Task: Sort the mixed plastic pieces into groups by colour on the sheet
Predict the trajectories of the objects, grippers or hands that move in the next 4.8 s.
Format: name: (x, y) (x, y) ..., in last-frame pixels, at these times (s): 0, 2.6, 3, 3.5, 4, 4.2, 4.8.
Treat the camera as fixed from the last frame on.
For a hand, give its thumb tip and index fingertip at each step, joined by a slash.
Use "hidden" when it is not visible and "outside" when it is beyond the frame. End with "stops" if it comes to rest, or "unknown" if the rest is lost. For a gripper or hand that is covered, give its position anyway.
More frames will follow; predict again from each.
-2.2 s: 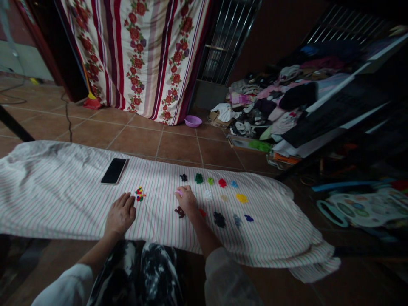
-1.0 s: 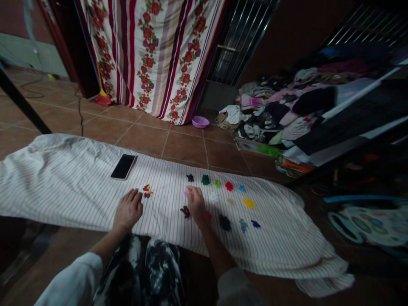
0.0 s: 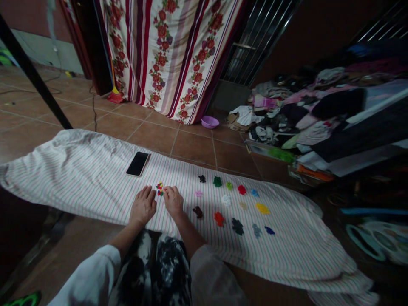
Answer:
orange plastic piece: (164, 190) (222, 223) hidden hidden hidden hidden hidden
left hand: (152, 200)/(155, 192) (155, 232)/(154, 225) (152, 218)/(150, 213) (149, 227)/(146, 222) stops
right hand: (165, 191)/(163, 190) (225, 231)/(219, 220) (228, 229)/(223, 223) (173, 206)/(169, 204) (160, 195)/(161, 193) (161, 195)/(161, 194) (170, 195)/(168, 193)

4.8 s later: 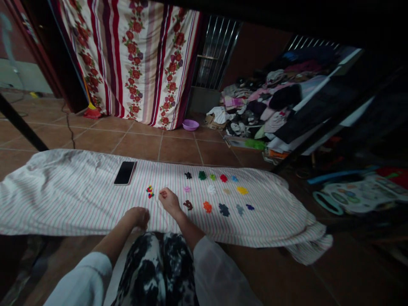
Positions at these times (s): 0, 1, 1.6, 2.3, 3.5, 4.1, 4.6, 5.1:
dark green plastic piece: (160, 195) (202, 174) (199, 173) hidden hidden hidden hidden hidden
dark green plastic piece: (152, 195) (152, 195) (152, 195) (152, 195) (153, 195) (154, 195) (165, 190) (194, 178)
right hand: (161, 196)/(159, 194) (204, 175)/(199, 174) (200, 174)/(196, 174) (178, 182)/(173, 181) (156, 197)/(152, 195) (157, 197)/(153, 195) (166, 192)/(164, 189) (196, 181)/(193, 178)

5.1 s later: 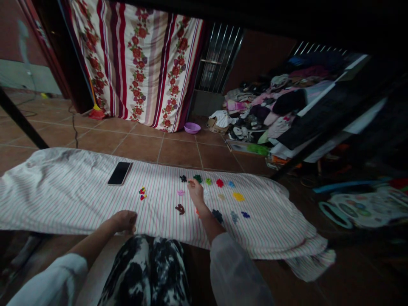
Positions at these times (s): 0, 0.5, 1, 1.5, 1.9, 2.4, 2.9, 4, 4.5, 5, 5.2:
dark green plastic piece: (188, 181) (197, 176) (195, 176) (194, 176) hidden hidden hidden hidden hidden hidden hidden
dark green plastic piece: hidden hidden hidden hidden hidden (143, 189) hidden (141, 190) (171, 181) (203, 180) (202, 179)
right hand: (190, 185)/(187, 182) (199, 177)/(197, 176) (198, 175)/(193, 175) (197, 175)/(193, 176) (196, 175)/(191, 175) (156, 190)/(150, 188) (140, 196)/(140, 192) (143, 192)/(143, 191) (171, 184)/(170, 183) (203, 180)/(202, 179) (203, 180)/(201, 178)

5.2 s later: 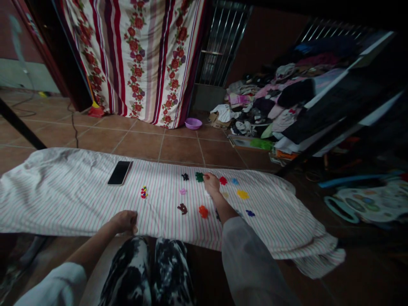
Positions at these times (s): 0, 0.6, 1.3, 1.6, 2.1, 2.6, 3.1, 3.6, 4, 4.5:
left hand: (132, 230)/(131, 226) (132, 232)/(130, 226) (131, 232)/(131, 227) (132, 231)/(132, 227) (133, 232)/(133, 227) (133, 230)/(134, 226) (133, 230)/(134, 225) (132, 230)/(133, 225) (135, 228)/(132, 226) (143, 207)/(136, 196)
right hand: (206, 177)/(203, 175) (197, 177)/(195, 177) (199, 179)/(194, 178) (191, 176)/(186, 175) (152, 188)/(144, 189) (148, 187)/(142, 187) (149, 189)/(144, 186) (153, 193)/(151, 190) stops

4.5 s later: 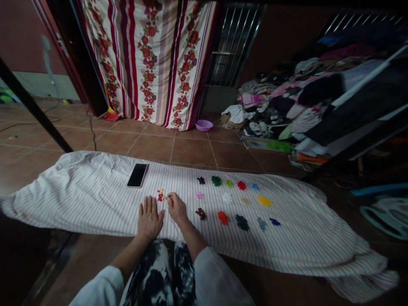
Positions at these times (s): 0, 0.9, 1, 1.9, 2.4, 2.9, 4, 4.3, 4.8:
lime green plastic piece: (168, 196) (181, 192) (189, 190) (220, 179) (218, 174) (217, 175) hidden hidden hidden
right hand: (169, 198)/(166, 196) (183, 196)/(178, 192) (190, 194)/(186, 189) (220, 181)/(217, 179) (219, 176)/(215, 175) (220, 178)/(213, 176) (218, 176)/(211, 172) (188, 179)/(182, 177) (164, 198)/(158, 198)

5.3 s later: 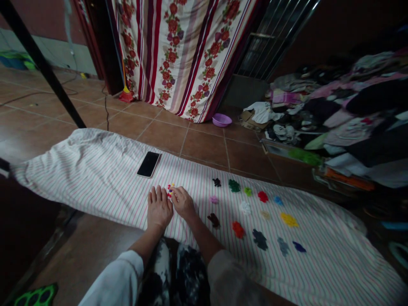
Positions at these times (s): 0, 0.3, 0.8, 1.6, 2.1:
dark blue plastic piece: (171, 193) (170, 193) (171, 192) (174, 191) (179, 192)
right hand: (173, 194)/(168, 189) (173, 195)/(169, 192) (173, 194)/(171, 192) (175, 193)/(173, 190) (180, 193)/(179, 190)

